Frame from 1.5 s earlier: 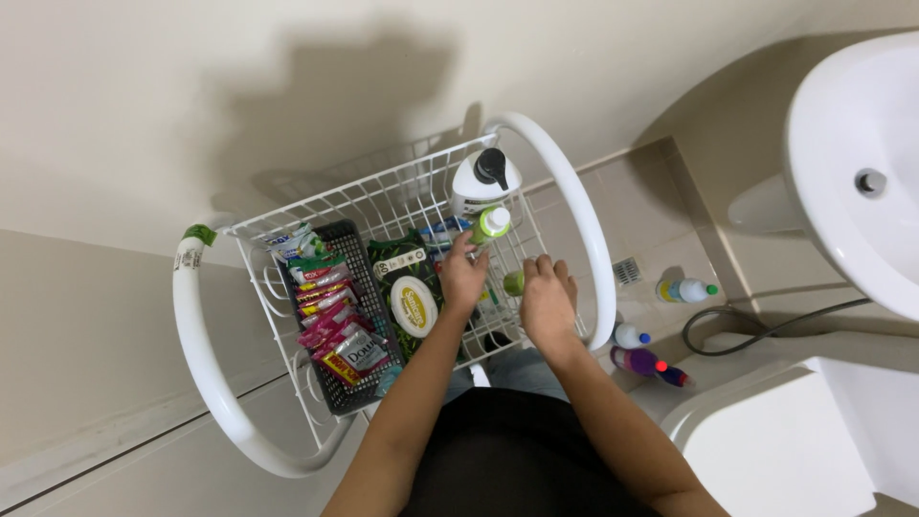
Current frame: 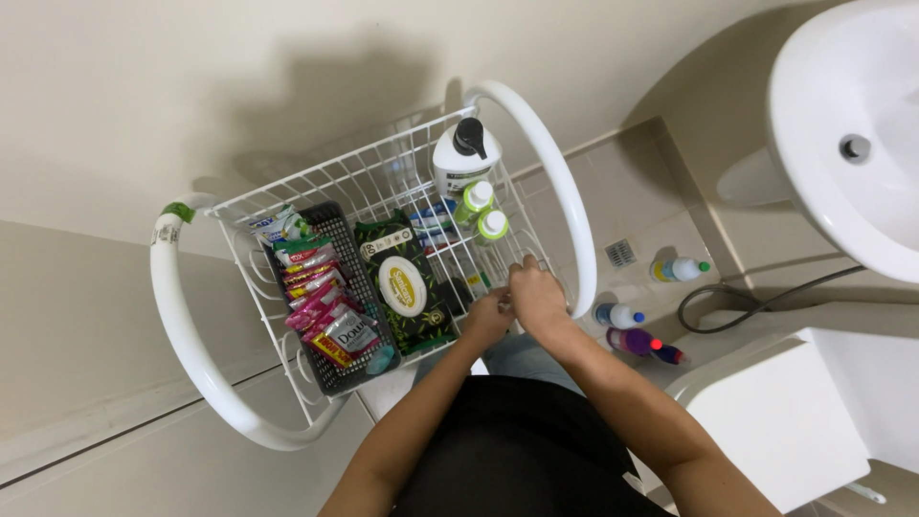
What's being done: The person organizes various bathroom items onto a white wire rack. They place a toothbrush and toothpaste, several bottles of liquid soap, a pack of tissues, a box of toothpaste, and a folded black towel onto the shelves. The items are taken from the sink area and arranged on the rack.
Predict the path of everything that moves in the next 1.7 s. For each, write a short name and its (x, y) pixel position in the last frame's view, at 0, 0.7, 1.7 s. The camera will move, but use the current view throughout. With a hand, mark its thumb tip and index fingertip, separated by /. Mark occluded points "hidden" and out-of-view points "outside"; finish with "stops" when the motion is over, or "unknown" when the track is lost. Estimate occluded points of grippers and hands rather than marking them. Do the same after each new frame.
small green-topped container: hidden (525, 252) (572, 274)
left hand: (521, 305)/(509, 290) (511, 301)/(494, 263) (571, 451)/(579, 433)
right hand: (525, 282)/(522, 277) (521, 284)/(519, 253) (620, 511)/(633, 485)

